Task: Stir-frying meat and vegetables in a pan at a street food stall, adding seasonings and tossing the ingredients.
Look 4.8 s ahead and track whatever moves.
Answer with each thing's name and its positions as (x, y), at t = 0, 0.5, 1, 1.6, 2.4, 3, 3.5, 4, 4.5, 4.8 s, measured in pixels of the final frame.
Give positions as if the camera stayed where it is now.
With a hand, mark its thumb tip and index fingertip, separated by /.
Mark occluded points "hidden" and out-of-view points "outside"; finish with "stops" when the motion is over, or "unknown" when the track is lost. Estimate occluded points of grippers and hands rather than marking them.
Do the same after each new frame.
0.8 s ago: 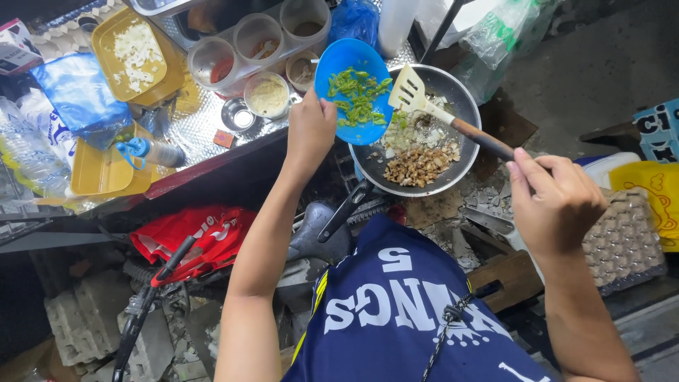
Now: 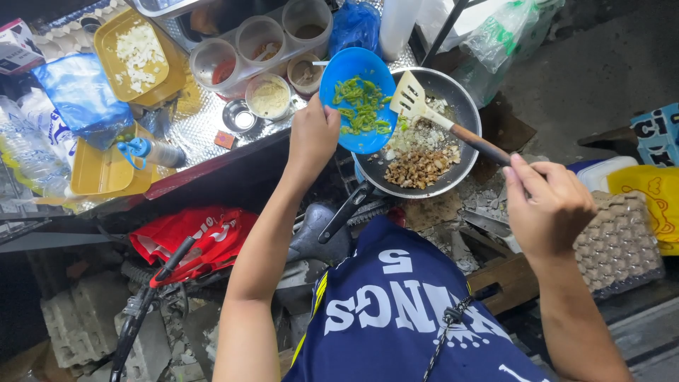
blue plastic bowl of chopped green chilies: (359, 100) (355, 105) (351, 102) (351, 100) (206, 154) (191, 118) stops
cream slotted spatula with dark handle: (448, 124) (457, 125) (444, 132) (442, 141) (485, 144) (480, 152) (459, 149) (437, 124) (479, 87) (437, 93)
left hand: (327, 108)/(330, 118) (321, 112)/(320, 126) (319, 110)/(318, 124) (321, 108)/(322, 120) (211, 191)/(215, 182) (185, 147)/(190, 140) (265, 173)/(270, 172) (355, 217)/(345, 205) stops
right hand: (514, 161)/(514, 156) (521, 164)/(527, 156) (512, 168)/(515, 162) (508, 174)/(512, 168) (543, 181)/(549, 170) (536, 191)/(543, 180) (515, 177)/(520, 168) (496, 146)/(497, 137) (556, 72)/(552, 66) (505, 79)/(498, 74)

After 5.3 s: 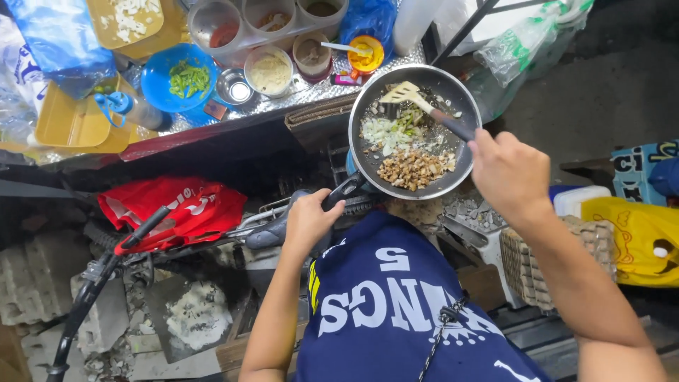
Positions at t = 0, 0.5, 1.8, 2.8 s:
cream slotted spatula with dark handle: (431, 110) (475, 120) (421, 123) (431, 136)
right hand: (474, 146)/(480, 140) (531, 154)/(537, 159) (471, 152)/(480, 147) (456, 184)/(467, 195)

